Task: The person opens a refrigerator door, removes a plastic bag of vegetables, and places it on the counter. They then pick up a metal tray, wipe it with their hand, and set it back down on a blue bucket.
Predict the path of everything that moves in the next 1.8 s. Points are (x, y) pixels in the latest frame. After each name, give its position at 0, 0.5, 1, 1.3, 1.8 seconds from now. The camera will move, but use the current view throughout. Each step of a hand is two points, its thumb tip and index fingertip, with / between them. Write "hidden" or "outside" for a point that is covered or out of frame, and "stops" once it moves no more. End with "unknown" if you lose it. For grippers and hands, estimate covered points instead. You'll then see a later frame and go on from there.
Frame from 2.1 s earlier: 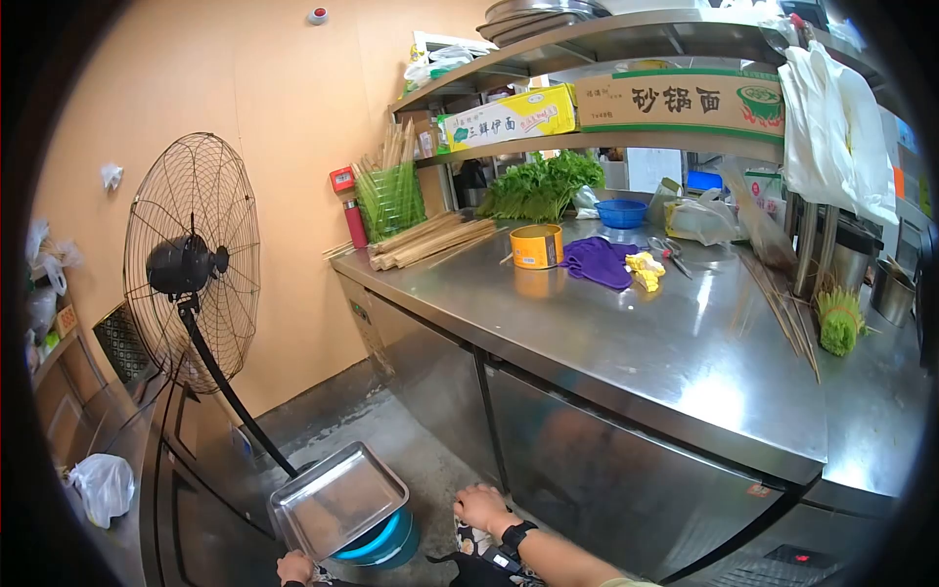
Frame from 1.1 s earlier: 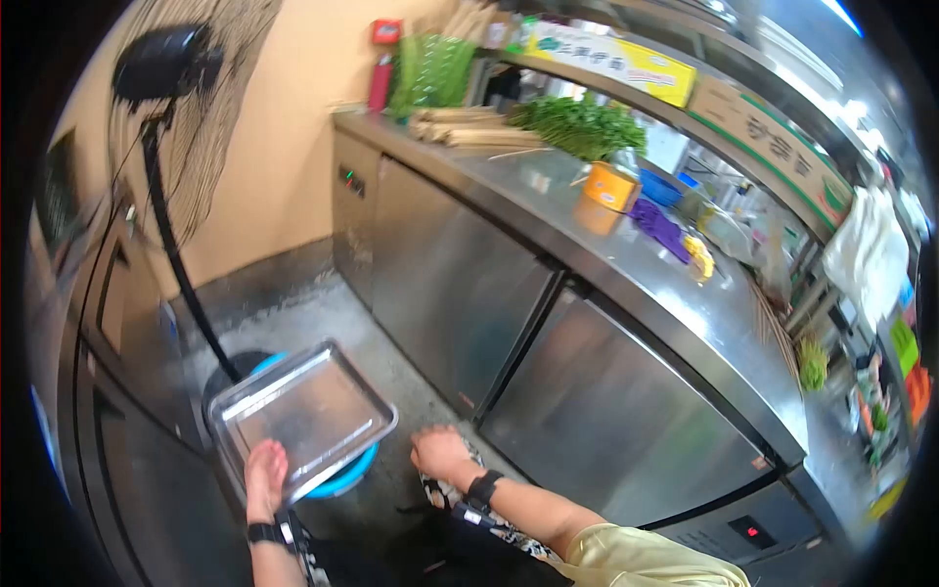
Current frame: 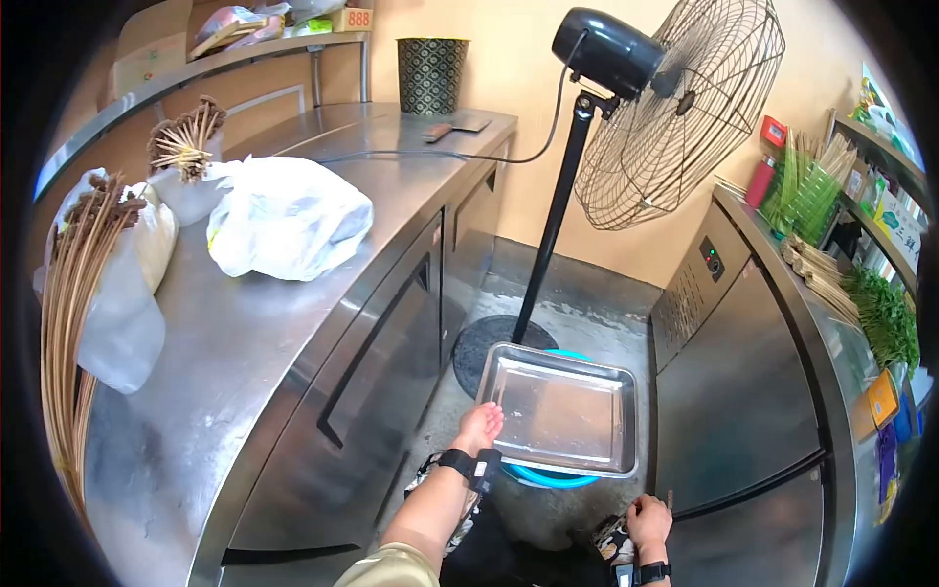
left hand: (489, 408)/(493, 403) (489, 409)/(493, 405) (483, 412)/(490, 410) (483, 415)/(484, 407) (474, 414)/(476, 414)

